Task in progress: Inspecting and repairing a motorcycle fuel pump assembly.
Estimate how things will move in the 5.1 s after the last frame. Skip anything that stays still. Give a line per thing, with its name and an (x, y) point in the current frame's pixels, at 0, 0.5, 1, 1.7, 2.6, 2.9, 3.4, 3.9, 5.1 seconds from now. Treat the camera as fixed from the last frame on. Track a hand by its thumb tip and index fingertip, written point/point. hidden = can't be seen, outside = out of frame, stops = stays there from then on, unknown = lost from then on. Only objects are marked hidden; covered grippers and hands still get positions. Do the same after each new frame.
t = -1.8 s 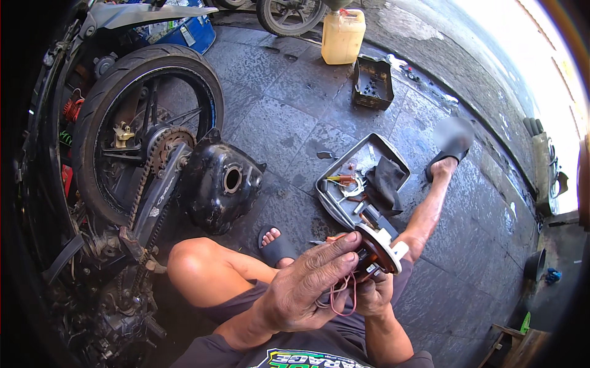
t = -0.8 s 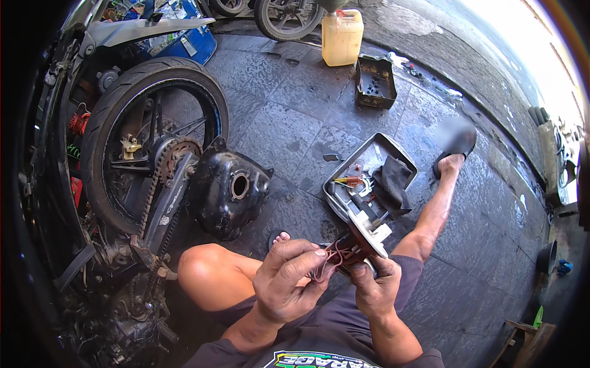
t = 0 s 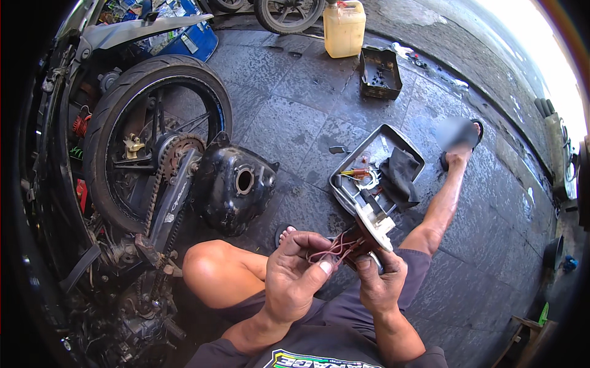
fuel pump assembly with white flange: (365, 237) (354, 257) (342, 273) (343, 279) (348, 266) (345, 277) (349, 277) (339, 253) (339, 261)
left hand: (319, 260)/(318, 237) (314, 256)/(311, 205) (342, 234)/(353, 238) (335, 239)/(343, 253) (329, 231)/(349, 236) (332, 249)/(339, 230) (339, 248)/(358, 254) (313, 246)/(335, 229) (329, 288)/(323, 239)
right hand: (353, 257)/(355, 240) (348, 277)/(350, 254) (343, 285)/(336, 269) (368, 272)/(342, 276) (360, 274)/(342, 261) (349, 283)/(345, 271) (374, 233)/(362, 237) (379, 295)/(378, 264) (367, 296)/(379, 287)

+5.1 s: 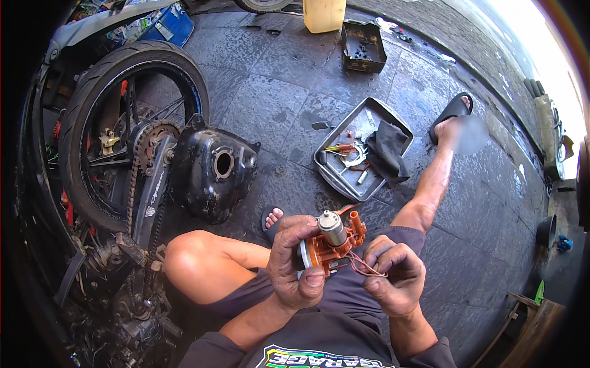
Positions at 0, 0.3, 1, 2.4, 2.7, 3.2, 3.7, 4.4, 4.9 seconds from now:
fuel pump assembly with white flange: (328, 245) (323, 235) (331, 238) (326, 252) (322, 252) (328, 238) (297, 232) (302, 221) (303, 221)
orange pump housing with black float arm: (346, 149) (346, 149) (346, 149) (346, 149) (346, 149) (346, 149) (346, 149) (350, 139) (377, 162)
left hand: (320, 277)/(309, 221) (292, 244)/(307, 209) (295, 215)/(333, 208) (291, 266)/(333, 226) (259, 239)/(332, 232) (260, 235)/(291, 201) (263, 216)/(301, 201) (273, 208)/(304, 199) (272, 208)/(304, 198)
right hand: (362, 282)/(375, 271) (354, 280)/(370, 272) (321, 294)/(329, 281) (335, 315)/(341, 292) (334, 305)/(346, 268) (331, 268)/(348, 245) (374, 180)/(389, 161) (347, 152)/(347, 147) (392, 172)/(373, 158)

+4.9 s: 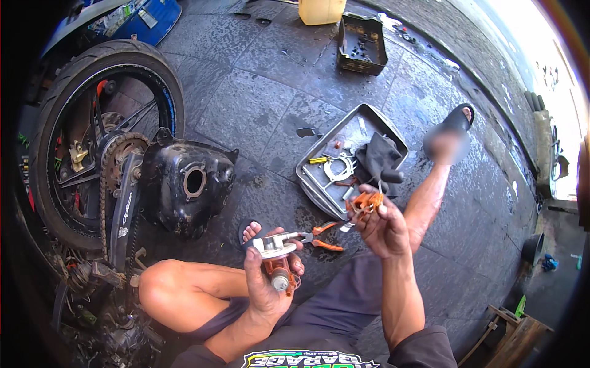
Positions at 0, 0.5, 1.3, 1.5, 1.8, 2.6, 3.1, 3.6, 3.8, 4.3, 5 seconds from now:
fuel pump assembly with white flange: (277, 259) (288, 265) (281, 264) (276, 270) (277, 273) (290, 270) (306, 277) (305, 282) (304, 281) (307, 282) (319, 298)
orange pump housing with black float arm: (366, 202) (351, 256) (361, 282) (359, 288) (342, 284) (310, 292) (334, 288) (335, 295) (329, 295) (328, 304) (324, 317)
left hand: (244, 247)/(280, 230) (264, 264)/(276, 233) (255, 269)/(261, 230) (257, 281)/(250, 233) (269, 291)/(246, 236) (260, 250)/(288, 231) (285, 252)/(306, 247) (278, 253)/(301, 246) (279, 250)/(302, 248) (292, 248)/(314, 250) (307, 266)/(323, 262)
right hand: (382, 206)/(362, 185) (379, 257)/(342, 237) (365, 284)/(377, 260) (361, 281)/(375, 262) (347, 284)/(348, 263) (286, 318)/(319, 271) (332, 306)/(339, 279) (328, 310)/(334, 284) (321, 308)/(328, 283) (366, 298)/(347, 275) (333, 318)/(321, 258)

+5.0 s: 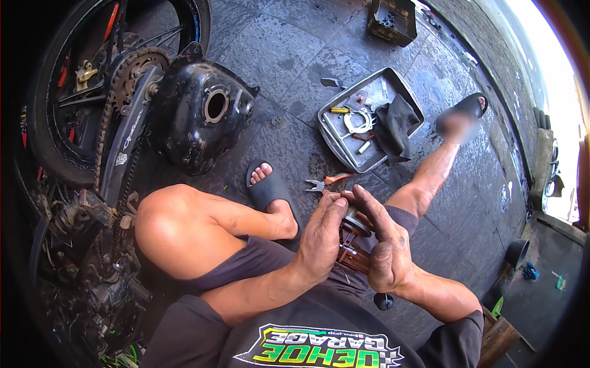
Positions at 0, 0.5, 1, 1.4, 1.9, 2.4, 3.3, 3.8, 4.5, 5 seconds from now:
fuel pump assembly with white flange: (353, 234) (352, 233) (347, 239) (357, 260) (337, 230) (335, 233) (350, 218) (343, 218) (333, 221) (318, 233)
orange pump housing with black float arm: (355, 258) (356, 256) (359, 266) (363, 283) (364, 256) (355, 262) (345, 251) (332, 238) (320, 230) (305, 229)
left hand: (339, 201)/(354, 199) (338, 200)/(353, 197) (330, 203)/(349, 203) (346, 222)/(363, 222) (306, 210)/(340, 180) (301, 226)/(339, 202) (310, 190)/(346, 187) (320, 197)/(352, 203) (310, 213)/(316, 195) (323, 240)/(319, 194)
right hand: (384, 247)/(361, 189) (380, 254)/(365, 184) (359, 294)/(378, 258) (355, 309)/(372, 273) (364, 280)/(377, 243) (404, 292)/(410, 259) (373, 224)/(373, 218) (348, 258)/(368, 204) (321, 243)/(350, 207) (322, 239)/(326, 208)

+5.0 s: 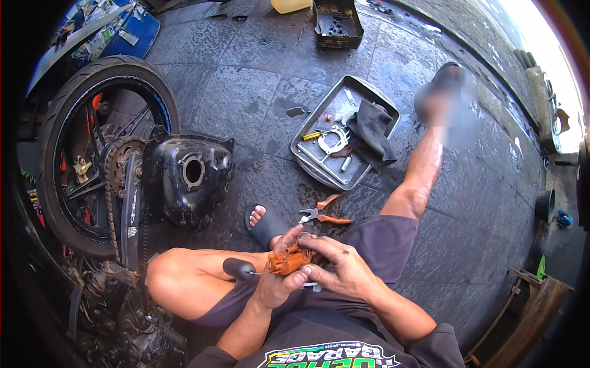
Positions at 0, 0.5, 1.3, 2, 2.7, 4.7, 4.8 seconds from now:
fuel pump assembly with white flange: (300, 264) (295, 248) (303, 249) (312, 254) (308, 257) (312, 275) (315, 271)
orange pump housing with black float arm: (286, 263) (273, 244) (289, 247) (306, 255) (309, 262) (308, 276) (312, 271)
gray fuel strainer with orange fitting: hidden hidden (360, 175) (347, 260) (336, 270) (333, 290) (336, 282)
left hand: (301, 271)/(295, 228) (291, 247)/(270, 213) (305, 253)/(288, 215) (320, 264)/(305, 226) (320, 268)/(300, 220) (330, 296)/(316, 243) (332, 289)/(320, 241)
right hand: (304, 269)/(303, 239) (335, 127)/(340, 120) (372, 158)/(355, 162) (348, 269)/(335, 218) (343, 277)/(320, 216) (333, 315)/(326, 258) (335, 302)/(330, 253)

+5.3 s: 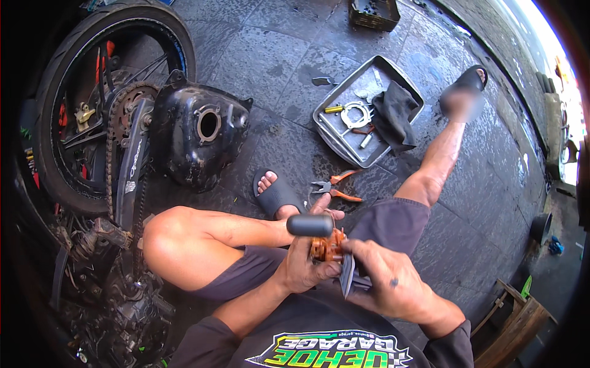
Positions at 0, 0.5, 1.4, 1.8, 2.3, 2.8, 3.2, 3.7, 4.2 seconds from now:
fuel pump assembly with white flange: (327, 247) (326, 240) (339, 238) (320, 218) (313, 223) (308, 226) (310, 222) (298, 219) (327, 249)
orange pump housing with black float arm: (324, 249) (324, 258) (340, 257) (334, 249) (321, 252) (312, 252) (314, 252) (314, 245) (358, 249)
gray fuel strainer with orange fitting: (348, 272) (345, 284) (358, 285) (345, 276) (322, 270) (327, 267) (322, 272) (331, 246) hidden
left hand: (331, 272)/(322, 199) (342, 289)/(300, 189) (353, 283)/(341, 197) (300, 219)/(321, 194) (306, 206)/(318, 195) (287, 203)/(315, 196) (293, 204)/(317, 198) (271, 206)/(309, 195) (292, 212)/(326, 209)
right hand: (347, 288)/(345, 241) (361, 230)/(357, 212) (343, 237)/(329, 211) (341, 237)/(345, 189) (356, 222)/(350, 200) (364, 227)/(359, 209) (340, 227)/(344, 210) (329, 256)/(342, 202) (369, 265)/(345, 230)

